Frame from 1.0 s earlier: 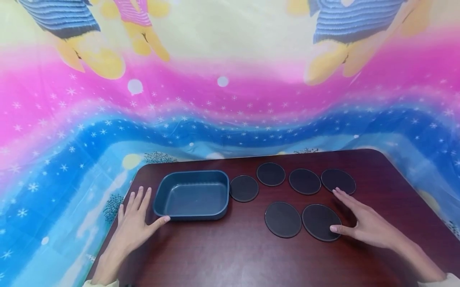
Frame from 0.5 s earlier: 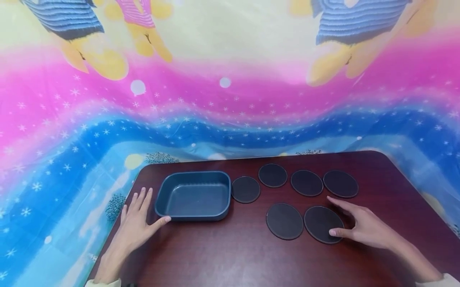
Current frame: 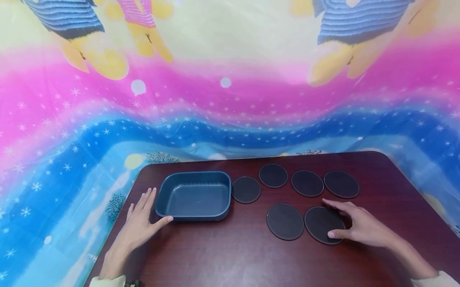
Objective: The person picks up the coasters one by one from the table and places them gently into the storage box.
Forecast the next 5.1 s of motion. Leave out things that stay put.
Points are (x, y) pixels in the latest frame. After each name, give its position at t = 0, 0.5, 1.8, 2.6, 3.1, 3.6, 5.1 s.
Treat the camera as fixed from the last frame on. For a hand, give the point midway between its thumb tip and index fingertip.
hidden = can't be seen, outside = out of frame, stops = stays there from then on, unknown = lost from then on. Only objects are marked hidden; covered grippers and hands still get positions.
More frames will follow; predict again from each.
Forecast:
round dark brown coaster: (324, 225) (325, 224) (327, 220) (321, 210) (314, 205) (307, 198) (285, 190)
right hand: (328, 217) (326, 222) (329, 209) (328, 199) (322, 193) (315, 188) (295, 180)

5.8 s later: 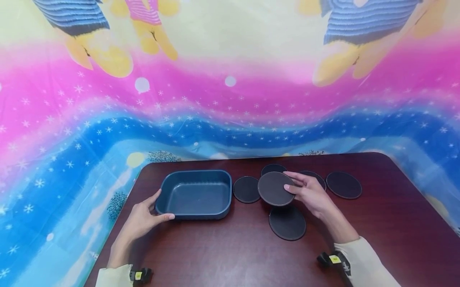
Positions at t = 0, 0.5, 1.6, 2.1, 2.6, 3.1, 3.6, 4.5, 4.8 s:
round dark brown coaster: (277, 188) (269, 188) (258, 185) (251, 189) (240, 186) (227, 186) (220, 187) (212, 190) (211, 192)
right hand: (287, 179) (280, 178) (268, 175) (260, 178) (250, 177) (237, 176) (230, 177) (221, 179) (219, 180)

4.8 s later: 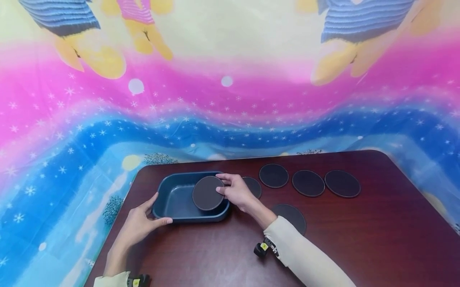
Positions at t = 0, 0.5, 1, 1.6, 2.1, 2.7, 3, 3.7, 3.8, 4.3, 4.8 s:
right hand: (217, 182) (217, 183) (216, 184) (228, 180) (258, 184) (279, 194) (287, 197) (291, 214) (291, 216) (291, 217) (293, 211)

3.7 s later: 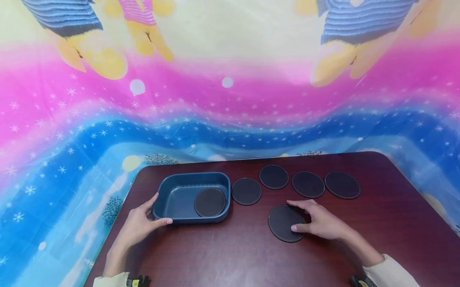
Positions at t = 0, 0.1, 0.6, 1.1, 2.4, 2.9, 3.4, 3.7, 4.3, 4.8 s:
round dark brown coaster: (287, 223) (287, 223) (288, 223) (288, 221) (286, 198) (281, 191) (272, 186) (267, 183) (259, 182) (253, 182)
right hand: (291, 214) (291, 217) (292, 218) (293, 212) (296, 190) (293, 184) (284, 179) (279, 176) (271, 176) (265, 176)

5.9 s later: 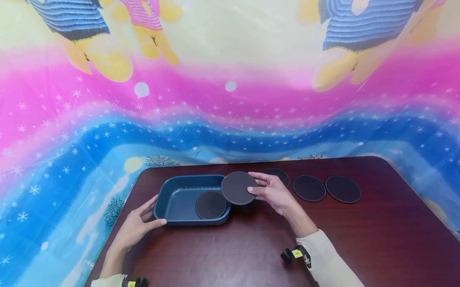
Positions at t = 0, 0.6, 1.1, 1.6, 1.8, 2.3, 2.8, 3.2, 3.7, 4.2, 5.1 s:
round dark brown coaster: (239, 188) (231, 189) (226, 191) (220, 192) (218, 192) (215, 193) (212, 196) (211, 197) (211, 198) (211, 199) (213, 204)
right hand: (250, 181) (242, 182) (236, 184) (230, 185) (228, 185) (225, 186) (221, 187) (220, 188) (219, 189) (218, 190) (224, 185)

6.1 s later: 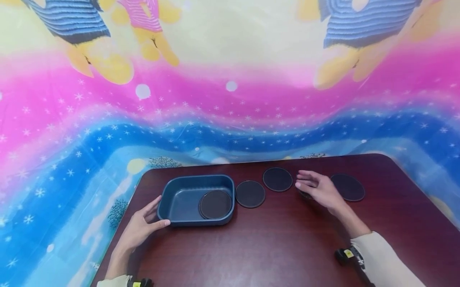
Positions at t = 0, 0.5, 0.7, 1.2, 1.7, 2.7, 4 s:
round dark brown coaster: (348, 187) (348, 187) (348, 187) (348, 187) (347, 187) (351, 188) (335, 182)
right hand: (300, 177) (331, 175) (337, 174) (349, 174) (350, 182) (360, 179) (346, 175)

